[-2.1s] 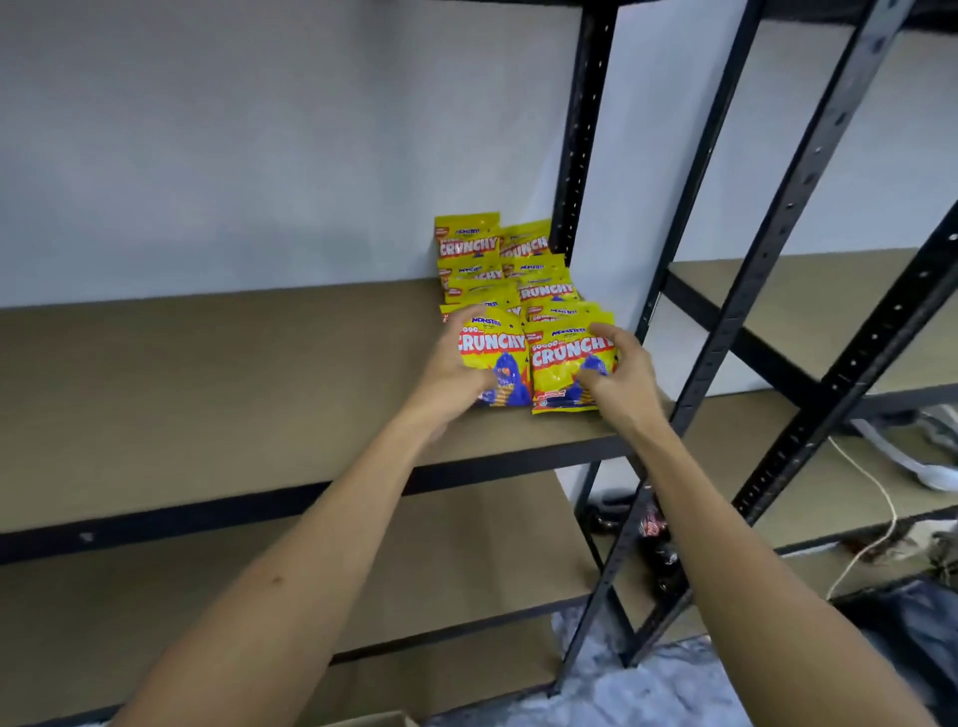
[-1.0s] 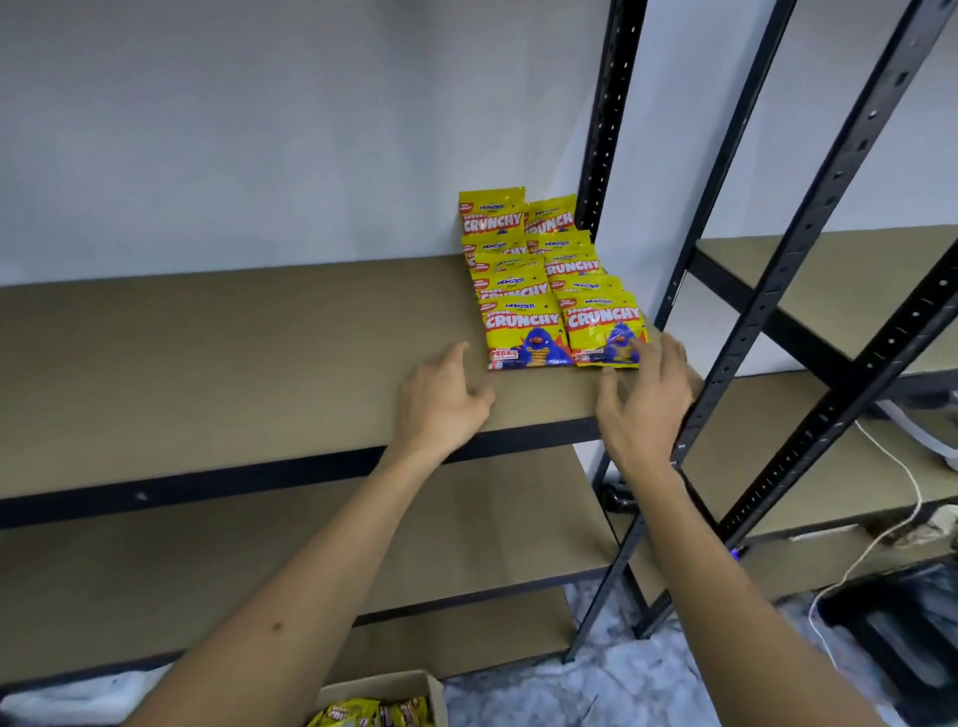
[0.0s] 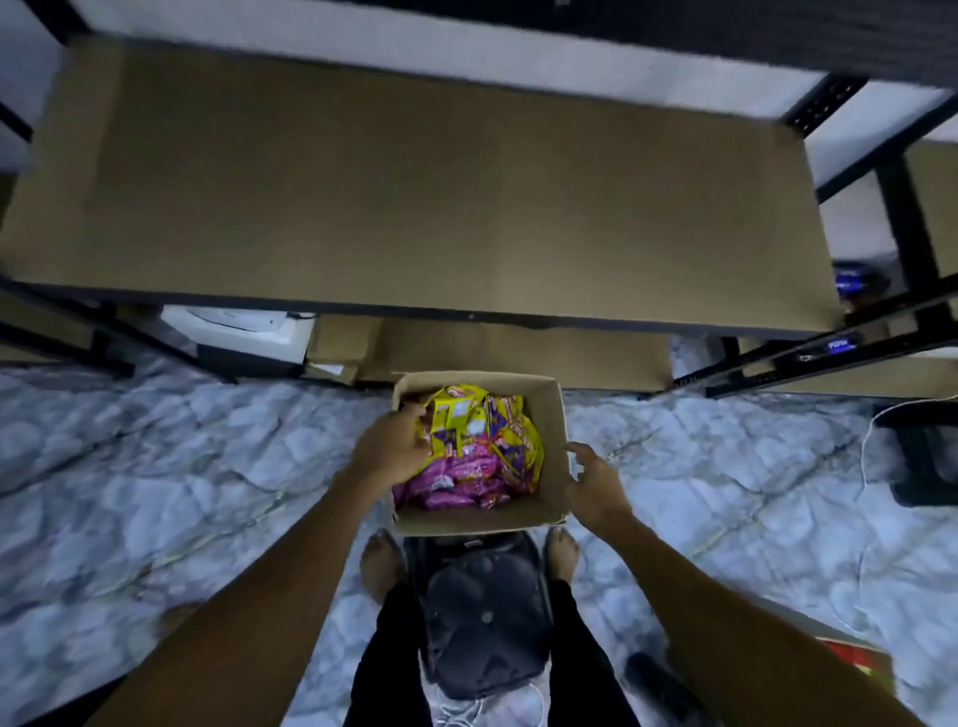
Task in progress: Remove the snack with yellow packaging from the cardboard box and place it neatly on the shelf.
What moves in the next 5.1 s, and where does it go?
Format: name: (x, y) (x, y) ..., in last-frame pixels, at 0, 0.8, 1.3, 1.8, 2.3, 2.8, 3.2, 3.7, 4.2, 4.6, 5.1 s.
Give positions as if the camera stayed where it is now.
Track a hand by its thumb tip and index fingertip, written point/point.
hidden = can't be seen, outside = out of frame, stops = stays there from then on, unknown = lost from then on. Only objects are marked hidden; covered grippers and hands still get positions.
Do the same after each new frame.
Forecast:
yellow Crunchy snack packet: hidden (437, 468) (447, 473) (458, 489) (470, 522) (471, 515) (451, 529) (442, 449) (720, 134) outside outside
yellow Crunchy snack packet: (519, 454) (519, 454) (514, 461) (511, 467) (511, 507) (522, 489) (522, 512) (574, 454) (944, 168) outside outside
left hand: (423, 441)/(422, 415) (440, 488)/(436, 473) (452, 467)/(441, 471) (458, 498)/(446, 479) (467, 540)/(464, 508) (472, 512)/(467, 495) (455, 529)/(444, 486) (456, 418)/(445, 379) (684, 119)/(723, 49) outside outside
right hand: (564, 479)/(565, 453) (513, 498)/(514, 488) (507, 469)/(527, 465) (516, 472)/(526, 469) (526, 533)/(512, 509) (524, 500)/(520, 473) (520, 520)/(520, 465) (571, 440)/(594, 359) (827, 202)/(921, 79) outside outside

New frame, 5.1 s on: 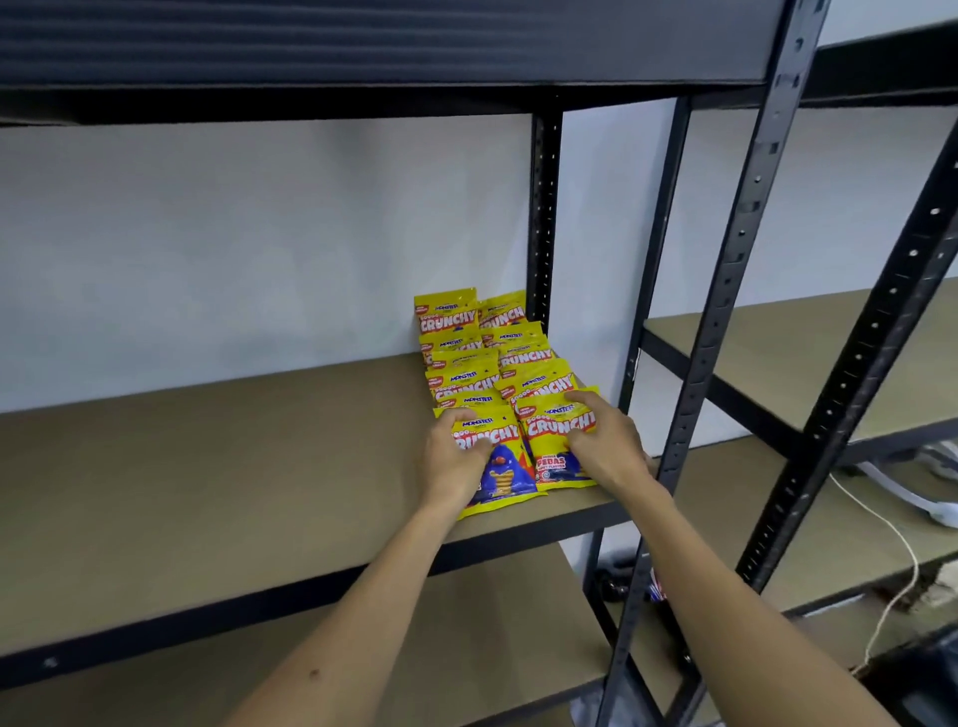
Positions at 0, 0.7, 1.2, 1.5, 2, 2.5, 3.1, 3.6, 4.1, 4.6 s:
yellow Crunchy snack packet: (493, 457) (496, 440) (503, 414) (548, 462) stops
yellow Crunchy snack packet: (563, 439) (555, 419) (570, 395) (616, 441) stops
left hand: (487, 432)/(477, 415) (497, 411)/(469, 385) (489, 398)/(470, 374) (482, 459)/(471, 432) (309, 719)/(334, 647) outside outside outside outside outside
right hand: (574, 429)/(565, 394) (574, 400)/(569, 373) (597, 377)/(602, 357) (586, 463)/(599, 435) (461, 685)/(478, 638) outside outside outside outside outside

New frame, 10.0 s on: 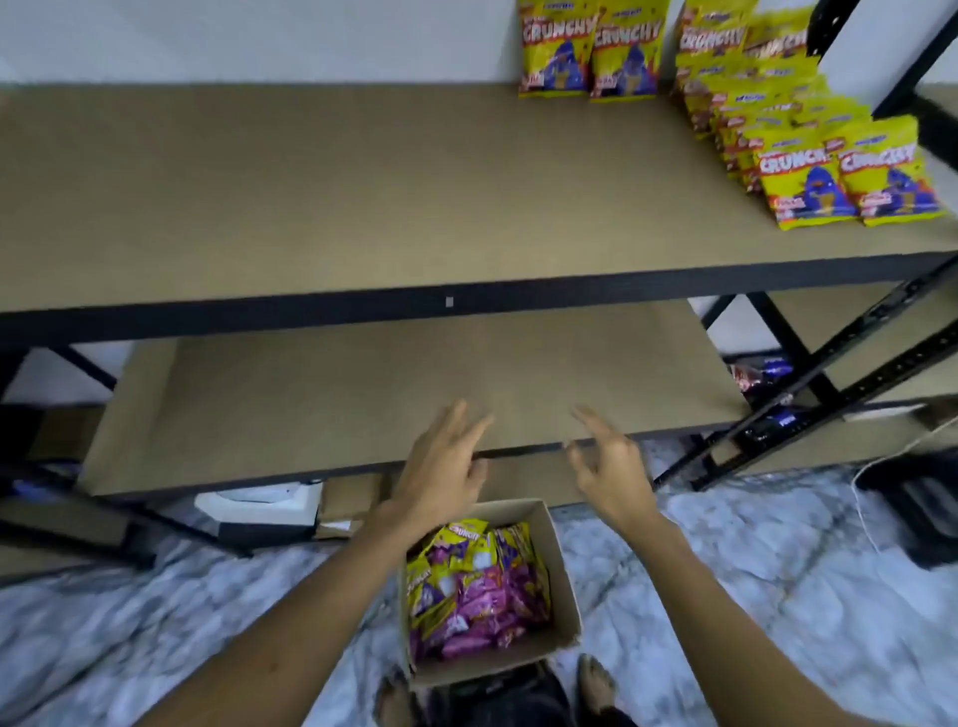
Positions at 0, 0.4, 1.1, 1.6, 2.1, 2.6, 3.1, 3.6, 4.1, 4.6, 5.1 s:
yellow Crunchy snack packet: (473, 653) (473, 653) (478, 583) (476, 597) (475, 677) (478, 627) (428, 613) (453, 402) (566, 253) (565, 168) (562, 133)
yellow Crunchy snack packet: hidden hidden (563, 619) (553, 633) (551, 693) (553, 627) (529, 590) (580, 391) (629, 259) (632, 162) (627, 133)
left hand: (479, 460)/(485, 414) (444, 620)/(441, 593) (470, 614)/(470, 590) (470, 612)/(474, 596) (474, 702)/(478, 658) (492, 642)/(476, 613) (454, 627)/(433, 582) (484, 426)/(465, 367) (570, 286)/(552, 234) (560, 207)/(553, 168) (557, 175)/(542, 135)
right hand: (572, 447)/(572, 409) (572, 614)/(570, 598) (557, 661)/(555, 633) (527, 661)/(547, 643) (556, 709)/(553, 685) (553, 630)/(560, 605) (530, 600)/(535, 547) (578, 413)/(601, 344) (616, 278)/(632, 224) (623, 192)/(631, 141) (619, 180)/(622, 147)

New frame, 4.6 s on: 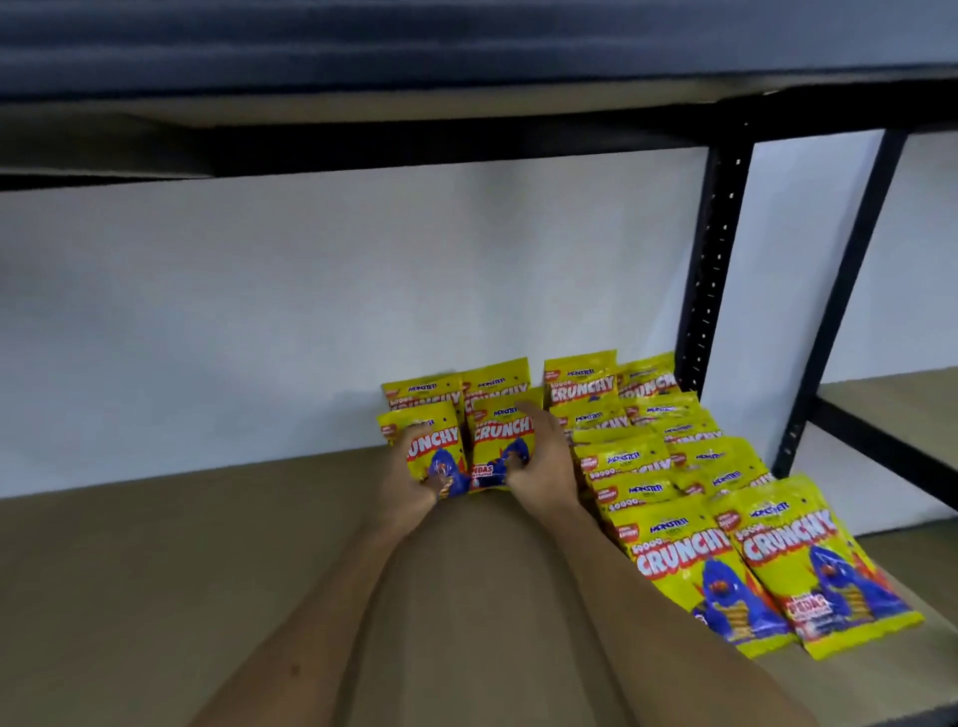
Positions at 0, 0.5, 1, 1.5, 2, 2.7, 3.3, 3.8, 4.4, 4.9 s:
yellow Crunchy snack packet: (427, 448) (440, 409) (448, 405) (450, 391) stops
yellow Crunchy snack packet: (504, 438) (513, 399) stops
left hand: (443, 476)/(433, 433) (452, 430)/(435, 391) (459, 421)/(448, 386) (421, 454)/(425, 429) (352, 710)/(358, 620) outside outside outside outside outside
right hand: (513, 458)/(516, 404) (524, 431)/(523, 398) (512, 405)/(524, 394) (519, 436)/(524, 420) (461, 654)/(474, 589) outside outside outside outside outside

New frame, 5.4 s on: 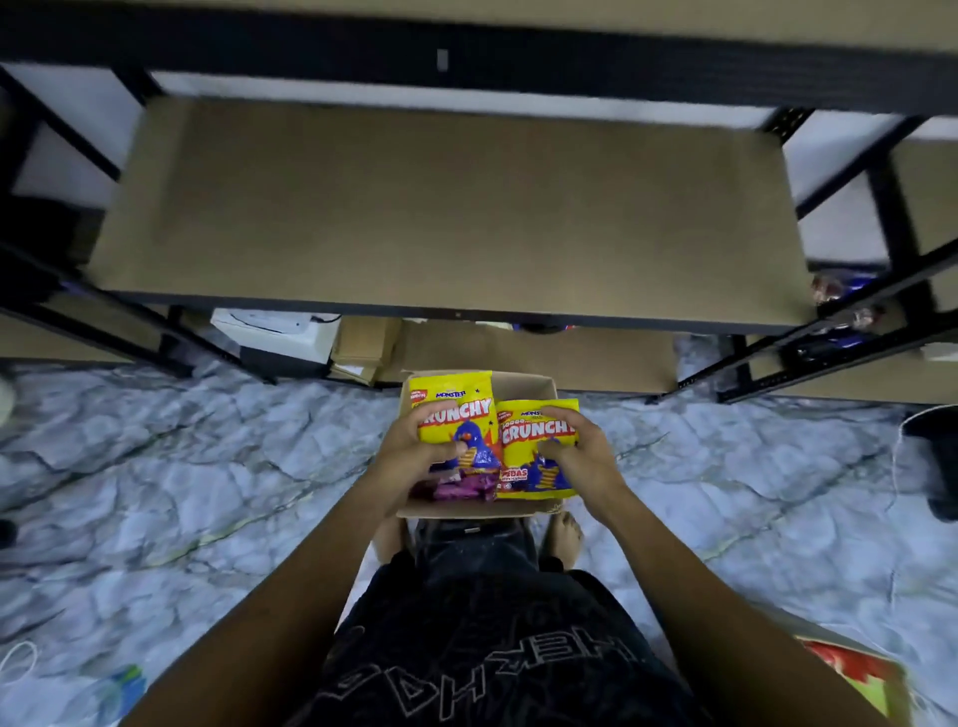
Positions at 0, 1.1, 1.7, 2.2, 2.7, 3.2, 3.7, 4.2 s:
yellow Crunchy snack packet: (455, 423) outside outside outside outside hidden hidden hidden
yellow Crunchy snack packet: (537, 448) outside outside outside outside hidden hidden hidden
left hand: (470, 449)/(462, 407) outside outside outside outside outside outside (421, 301)/(423, 265)
right hand: (541, 445)/(538, 413) outside outside outside outside outside outside (597, 337)/(594, 309)

